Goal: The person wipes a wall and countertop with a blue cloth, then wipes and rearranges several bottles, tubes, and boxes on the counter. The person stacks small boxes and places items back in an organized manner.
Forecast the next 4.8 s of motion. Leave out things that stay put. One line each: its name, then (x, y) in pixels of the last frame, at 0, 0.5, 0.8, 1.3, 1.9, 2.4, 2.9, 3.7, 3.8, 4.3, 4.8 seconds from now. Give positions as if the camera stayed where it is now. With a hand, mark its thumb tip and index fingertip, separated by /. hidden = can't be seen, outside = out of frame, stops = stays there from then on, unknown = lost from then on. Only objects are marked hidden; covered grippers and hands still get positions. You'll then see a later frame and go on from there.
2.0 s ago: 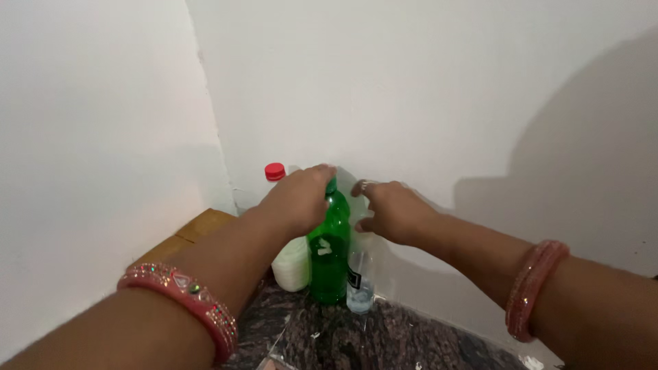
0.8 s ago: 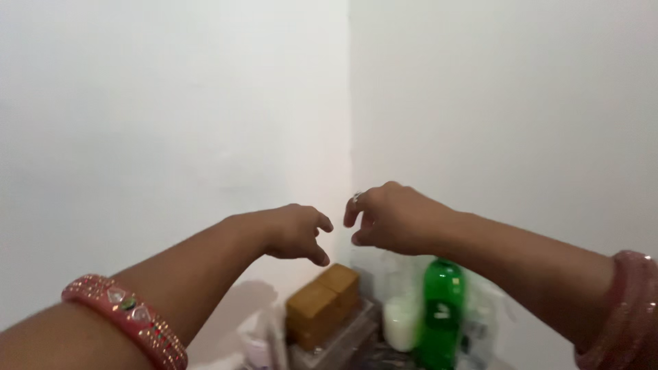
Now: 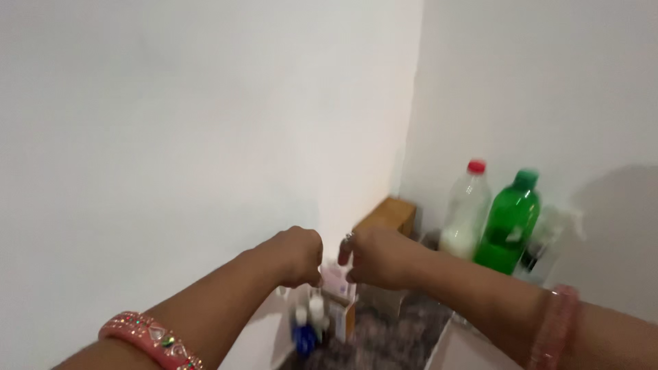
small blue bottle with white cap: (303, 335) (298, 354) (284, 355) (405, 280) (442, 279) (444, 277) (446, 276) (438, 263) stops
small clear bottle of amber liquid with white cap: (319, 321) (313, 344) (317, 344) (449, 269) (473, 272) (467, 272) (465, 272) (459, 264) stops
left hand: (316, 287)/(310, 268) (303, 329)/(300, 326) (286, 327)/(283, 317) (397, 259)/(397, 252) (438, 258)/(440, 262) (435, 252)/(441, 255) (439, 258)/(444, 254) (406, 212)/(412, 209) (386, 195)/(396, 194) (311, 297)/(308, 270) (305, 322)/(303, 290)
right hand: (353, 277)/(344, 262) (312, 325)/(310, 307) (323, 329)/(319, 305) (452, 256)/(444, 233) (476, 272)/(466, 255) (472, 266)/(461, 252) (465, 264)/(458, 254) (445, 223)/(436, 211) (430, 212)/(422, 200) (338, 293)/(333, 276) (348, 315)/(351, 297)

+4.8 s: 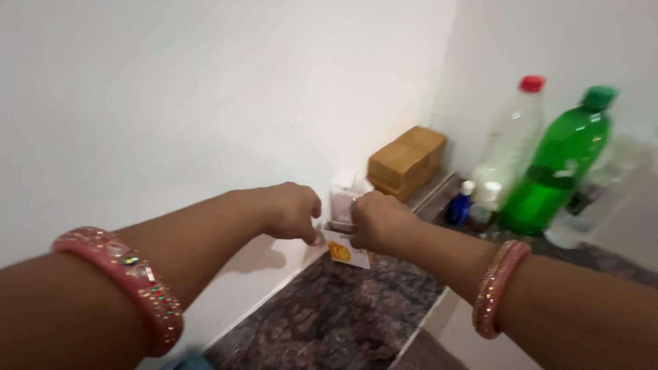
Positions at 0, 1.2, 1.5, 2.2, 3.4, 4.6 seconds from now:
orange and white Pears soap box: (349, 248) (385, 248) (408, 226) (420, 248) (429, 231) (429, 231)
blue cloth: (189, 362) (189, 362) (189, 362) (189, 362) (189, 362) (272, 303)
left hand: (313, 245)/(312, 216) (389, 235)/(370, 232) (421, 209)/(405, 208) (423, 250)/(406, 231) (228, 248)/(205, 234) (193, 303)/(204, 286)
right hand: (358, 244)/(362, 227) (420, 219)/(405, 212) (440, 219)/(422, 199) (431, 242)/(421, 213) (301, 231)/(297, 198) (207, 367)/(242, 294)

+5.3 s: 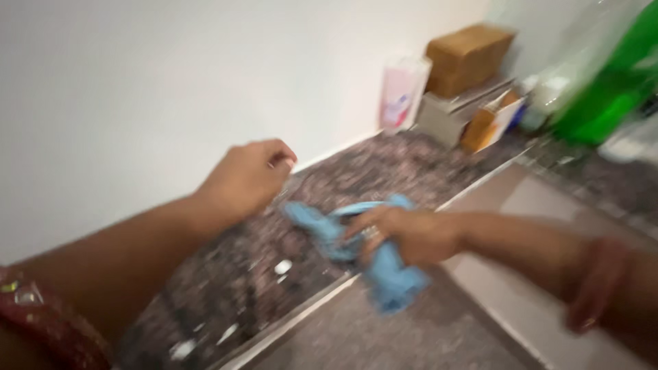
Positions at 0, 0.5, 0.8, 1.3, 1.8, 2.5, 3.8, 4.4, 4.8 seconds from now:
blue cloth: (365, 247) (581, 211) outside outside outside outside outside outside outside
left hand: (291, 162)/(292, 163) (493, 145)/(481, 144) (555, 148)/(538, 144) (632, 150)/(621, 138) (579, 214)/(570, 202) (564, 218)/(562, 195) (562, 220)/(559, 195) (568, 221)/(566, 207) (531, 194)/(527, 182)
right hand: (396, 264)/(357, 257) (590, 223)/(547, 201) outside outside/(644, 189) (604, 217)/(611, 188) outside outside outside outside/(626, 262)

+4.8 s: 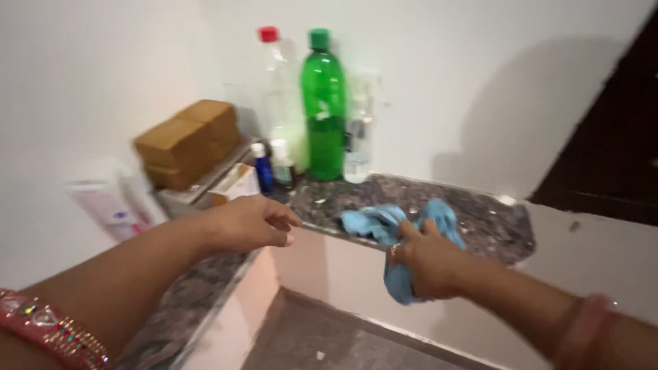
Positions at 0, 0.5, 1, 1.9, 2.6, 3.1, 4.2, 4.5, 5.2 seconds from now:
blue cloth: (406, 242) (202, 282) (143, 299) outside outside outside hidden hidden hidden
pink cream tube: (109, 212) (109, 212) (109, 212) (109, 212) (109, 212) (109, 212) (109, 212) (87, 197) (95, 201)
white cream tube: (143, 199) (143, 199) (143, 199) (143, 199) (143, 199) (143, 199) (143, 199) (107, 169) (135, 189)
left hand: (286, 241)/(291, 224) (135, 291)/(150, 286) (63, 289)/(109, 278) outside outside outside (25, 131)/(28, 85) (74, 168)/(67, 145) (63, 176)/(80, 178)
right hand: (418, 286)/(389, 260) (207, 319)/(196, 280) (119, 366)/(135, 291) outside outside outside (119, 127)/(87, 112) (101, 130)/(63, 107) (118, 157)/(98, 143)

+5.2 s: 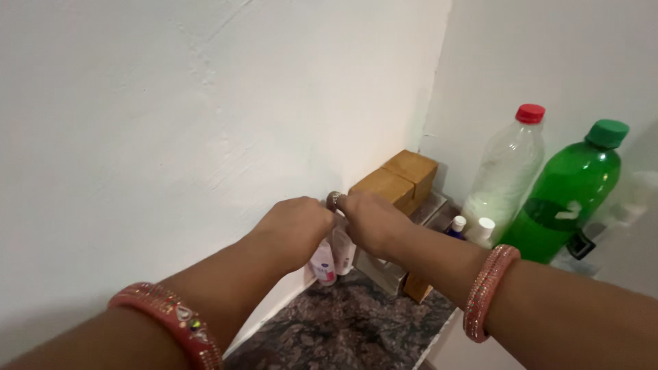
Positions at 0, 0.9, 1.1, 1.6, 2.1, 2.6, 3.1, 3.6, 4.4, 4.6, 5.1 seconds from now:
orange and white Pears soap box: (417, 287) (417, 287) (417, 287) (417, 287) (417, 287) (417, 287) (417, 287) (417, 287) (421, 288) (430, 292) (573, 232)
pink cream tube: (323, 260) (526, 219) (547, 241) (532, 263) (522, 259) (516, 257) stops
white cream tube: (343, 250) (587, 217) (605, 244) (563, 273) (560, 277) (558, 275) (561, 275) (566, 270) stops
left hand: (312, 235)/(318, 236) (521, 173)/(523, 163) (545, 204)/(554, 199) (539, 231)/(541, 234) (523, 232)/(530, 234) (525, 229)/(526, 232) (524, 232)/(527, 230) (475, 193)/(480, 187) (405, 282)/(400, 261) (407, 269)/(404, 242) (476, 158)/(466, 121)
right hand: (350, 227)/(335, 207) (626, 171)/(593, 153) (641, 212)/(615, 194) (598, 255)/(577, 245) (597, 265)/(575, 252) (599, 250)/(578, 248) (596, 255)/(578, 249) (530, 206)/(514, 196) (433, 281)/(430, 270) (442, 280)/(437, 269) (564, 206)/(549, 180)

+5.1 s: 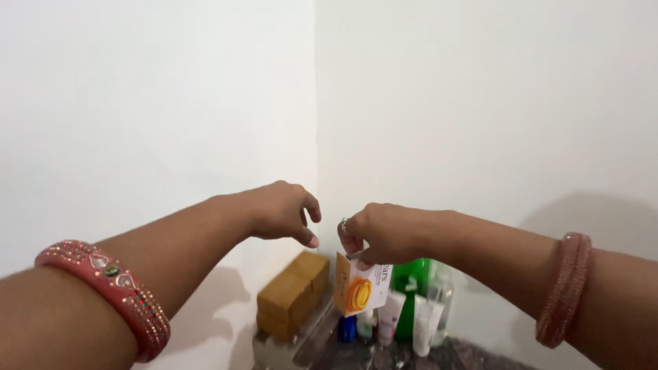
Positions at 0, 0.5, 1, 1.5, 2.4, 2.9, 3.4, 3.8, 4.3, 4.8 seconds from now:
orange and white Pears soap box: (363, 285) (410, 268) (501, 289) (511, 300) (488, 305) (494, 290) stops
white cream tube: (426, 324) (426, 324) (426, 324) (426, 324) (426, 324) (426, 324) (437, 292) (444, 294) stops
left hand: (312, 247)/(311, 223) (338, 245)/(333, 224) (452, 272)/(444, 253) (471, 282)/(459, 269) (451, 286)/(440, 277) (438, 292)/(431, 281) (419, 301)/(420, 288) (414, 297)/(415, 287) (411, 231)/(413, 195) (414, 247)/(414, 207)
right hand: (366, 269)/(359, 254) (407, 252)/(397, 236) (490, 282)/(480, 265) (497, 300)/(490, 287) (470, 307)/(466, 298) (466, 297)/(467, 293) (435, 326)/(430, 319) (440, 334)/(440, 330) (442, 254)/(439, 225) (449, 253)/(438, 238)

